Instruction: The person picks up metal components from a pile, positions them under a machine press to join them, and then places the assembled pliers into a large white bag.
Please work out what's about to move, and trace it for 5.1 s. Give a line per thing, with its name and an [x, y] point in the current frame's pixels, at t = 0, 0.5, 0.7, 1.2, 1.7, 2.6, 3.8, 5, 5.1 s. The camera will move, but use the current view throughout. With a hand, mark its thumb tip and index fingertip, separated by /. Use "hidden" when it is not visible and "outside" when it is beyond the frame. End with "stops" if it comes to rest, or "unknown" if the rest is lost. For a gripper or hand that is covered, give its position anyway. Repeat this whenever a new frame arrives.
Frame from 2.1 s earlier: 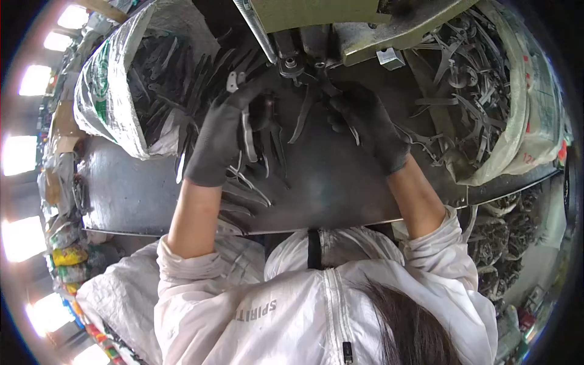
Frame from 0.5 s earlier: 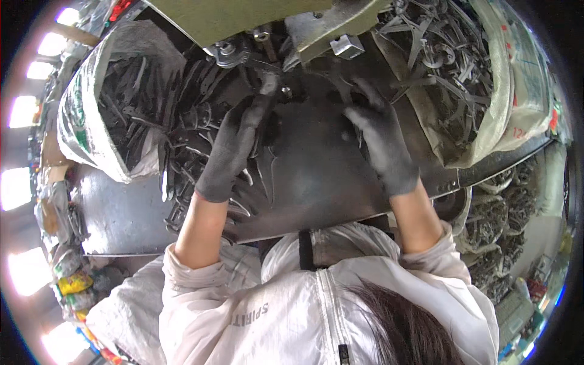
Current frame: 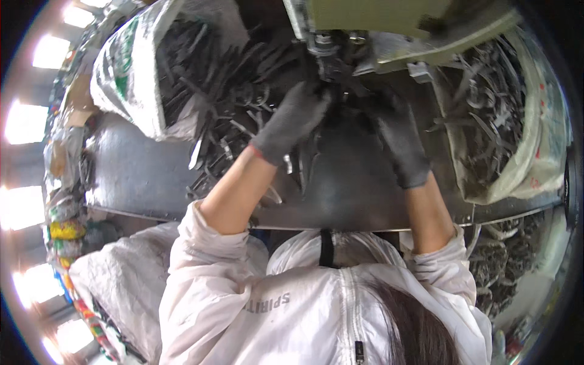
metal plier handle piece: [328, 93] [325, 110] [328, 110] [326, 111] [340, 118] hidden [284, 105] hidden hidden
metal plier body: [358, 89] [347, 90] [352, 91] [350, 94] [353, 97] hidden [308, 103] hidden hidden
metal plier handle piece: hidden hidden hidden [190, 87] [330, 111] [336, 92] [333, 112] hidden hidden
metal plier body: hidden hidden hidden hidden hidden [388, 91] [350, 93] hidden hidden
left hand: [330, 94]/[336, 87] [197, 89]/[183, 93] [200, 78]/[191, 83] [187, 85]/[189, 80] [317, 128]/[318, 122] [331, 100]/[331, 93] [200, 71]/[211, 65] [329, 92]/[335, 90] [330, 93]/[336, 90]
right hand: [364, 105]/[360, 93] [357, 106]/[355, 93] [365, 110]/[362, 98] [360, 116]/[357, 102] [360, 118]/[354, 110] [388, 100]/[382, 92] [363, 109]/[359, 96] [365, 96]/[358, 90] [363, 95]/[356, 89]

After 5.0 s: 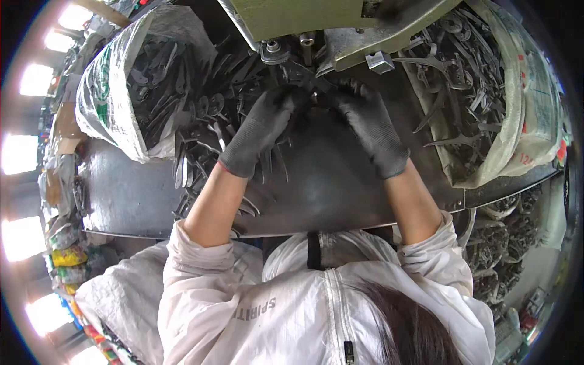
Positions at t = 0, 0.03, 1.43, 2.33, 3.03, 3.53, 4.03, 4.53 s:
metal pliers: [308, 82] [308, 83] [313, 94] hidden hidden [271, 148] stops
metal plier handle piece: hidden hidden [195, 101] [296, 96] [290, 104] [293, 114] [299, 113] [319, 123]
metal plier body: hidden hidden hidden [357, 85] [303, 97] [294, 98] [318, 93] [329, 101]
metal plier handle piece: hidden hidden hidden hidden hidden hidden [141, 185] [159, 173]
left hand: [296, 96]/[303, 92] [296, 97]/[304, 92] [207, 127]/[199, 110] [295, 108]/[295, 103] [283, 110]/[278, 102] [179, 166]/[176, 163] [148, 189]/[145, 180] [173, 182]/[169, 176]
right hand: [332, 95]/[325, 90] [329, 94]/[323, 89] [329, 112]/[327, 111] [369, 97]/[363, 84] [332, 104]/[328, 99] [331, 102]/[328, 93] [333, 104]/[329, 98] [335, 112]/[331, 104]

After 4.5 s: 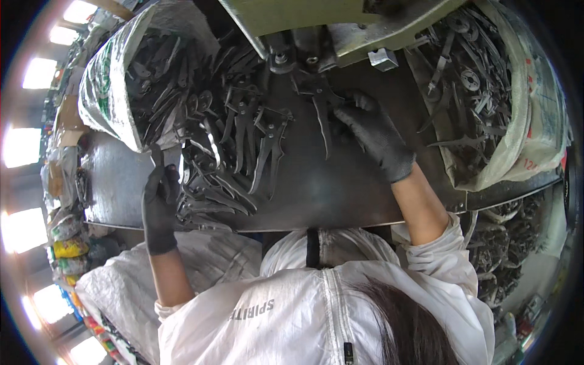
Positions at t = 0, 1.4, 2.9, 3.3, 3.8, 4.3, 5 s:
metal plier handle piece: [322, 119] hidden [248, 154] hidden hidden hidden hidden
metal plier body: [332, 97] [267, 162] stops
metal plier handle piece: [160, 166] [300, 87] [318, 116] hidden hidden hidden hidden
metal plier body: hidden [332, 82] [328, 92] hidden hidden hidden [274, 149]
metal plier handle piece: hidden hidden [180, 53] [340, 113] [294, 96] [305, 84] [297, 107]
metal plier body: hidden hidden hidden hidden [385, 88] [333, 82] [319, 85]
left hand: [174, 176]/[170, 169] [299, 91]/[304, 88] [196, 68]/[191, 44] [315, 135]/[321, 110] [291, 103]/[293, 99] [300, 93]/[301, 86] [189, 54]/[186, 47]
right hand: [338, 109]/[334, 100] [331, 94]/[330, 83] [335, 104]/[331, 104] [350, 116]/[352, 99] [386, 99]/[392, 79] [338, 96]/[333, 84] [330, 97]/[325, 86]

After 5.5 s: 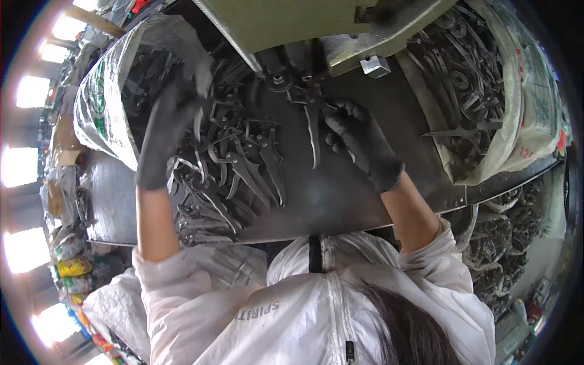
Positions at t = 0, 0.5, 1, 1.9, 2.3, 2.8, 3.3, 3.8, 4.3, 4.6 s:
metal plier handle piece: [313, 128] [293, 172] [293, 172] [293, 172] [293, 172] hidden hidden hidden hidden hidden
metal plier body: [321, 103] [307, 169] [307, 169] [307, 169] [307, 169] hidden hidden hidden hidden hidden
metal plier handle piece: [193, 105] [284, 116] [294, 103] [289, 123] [304, 128] [284, 143] hidden hidden hidden hidden
metal plier body: [458, 133] [445, 141] [349, 87] [307, 94] [312, 99] hidden hidden hidden hidden hidden
metal plier handle piece: hidden hidden hidden hidden hidden [193, 89] [296, 124] [283, 118] [286, 97] [297, 118]
metal plier body: hidden hidden hidden hidden hidden hidden [375, 72] [349, 82] [317, 93] [320, 94]
left hand: [201, 104]/[197, 83] [286, 136]/[283, 120] [290, 112]/[294, 106] [183, 88]/[179, 83] [185, 95]/[182, 84] [198, 104]/[193, 90] [311, 141]/[311, 125] [286, 133]/[287, 123] [297, 106]/[304, 98] [236, 85]/[229, 82]
right hand: [330, 115]/[325, 110] [434, 129]/[442, 118] [352, 100]/[347, 85] [315, 99]/[312, 99] [322, 109]/[320, 107] [366, 90]/[363, 64] [389, 76]/[368, 61] [370, 82]/[362, 72] [322, 103]/[315, 90] [329, 105]/[324, 96]

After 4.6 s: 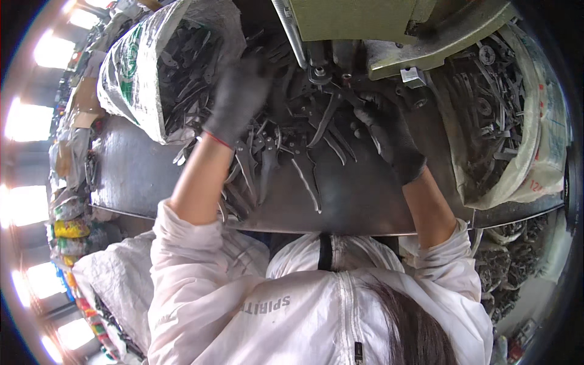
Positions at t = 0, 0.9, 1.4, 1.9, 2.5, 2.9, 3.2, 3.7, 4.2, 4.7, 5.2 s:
metal plier handle piece: [326, 117] [344, 127] hidden hidden hidden hidden hidden hidden hidden hidden hidden
metal plier handle piece: hidden [206, 66] [341, 112] [311, 101] [320, 92] [318, 91] [323, 93] [326, 93] [310, 120] [338, 126] [345, 142]
metal plier body: hidden hidden hidden [421, 87] [352, 92] [347, 92] [350, 93] [351, 92] [333, 97] [348, 104] [345, 101]
left hand: [271, 75]/[264, 72] [219, 64]/[218, 55] [336, 133]/[330, 123] [314, 109]/[318, 107] [327, 101]/[333, 92] [326, 100]/[324, 96] [325, 104]/[325, 95] [325, 106]/[336, 104] [227, 51]/[225, 44] [216, 50]/[206, 41] [309, 116]/[306, 114]
right hand: [359, 110]/[354, 100] [359, 120]/[353, 109] [397, 96]/[400, 81] [415, 79]/[421, 64] [349, 95]/[346, 88] [345, 94]/[343, 91] [348, 97]/[345, 95] [350, 98]/[349, 95] [346, 97]/[346, 104] [351, 108]/[347, 112] [343, 111]/[341, 109]

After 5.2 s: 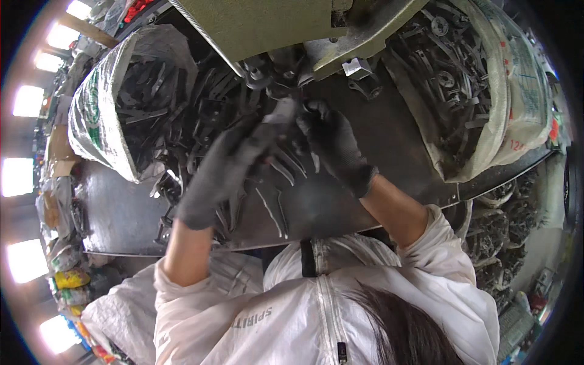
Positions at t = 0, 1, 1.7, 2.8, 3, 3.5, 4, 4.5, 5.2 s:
metal pliers: [278, 117] [293, 96] [295, 100] hidden hidden hidden hidden hidden hidden
metal plier handle piece: hidden hidden hidden [273, 117] [275, 109] [283, 103] [284, 124] [286, 131] [265, 145]
metal plier body: hidden hidden hidden hidden [412, 115] [312, 98] [303, 100] [301, 106] [281, 145]
left hand: [263, 129]/[265, 127] [282, 116]/[285, 108] [171, 96]/[169, 77] [281, 142]/[280, 135] [278, 125]/[279, 120] [284, 115]/[289, 109] [221, 91]/[223, 89] [150, 108]/[151, 101] [177, 105]/[173, 97]
right hand: [302, 115]/[301, 113] [310, 107]/[304, 102] [312, 106]/[310, 99] [412, 79]/[407, 71] [424, 111]/[419, 103] [324, 102]/[317, 93] [316, 113]/[312, 105] [316, 115]/[311, 110] [318, 94]/[317, 78]

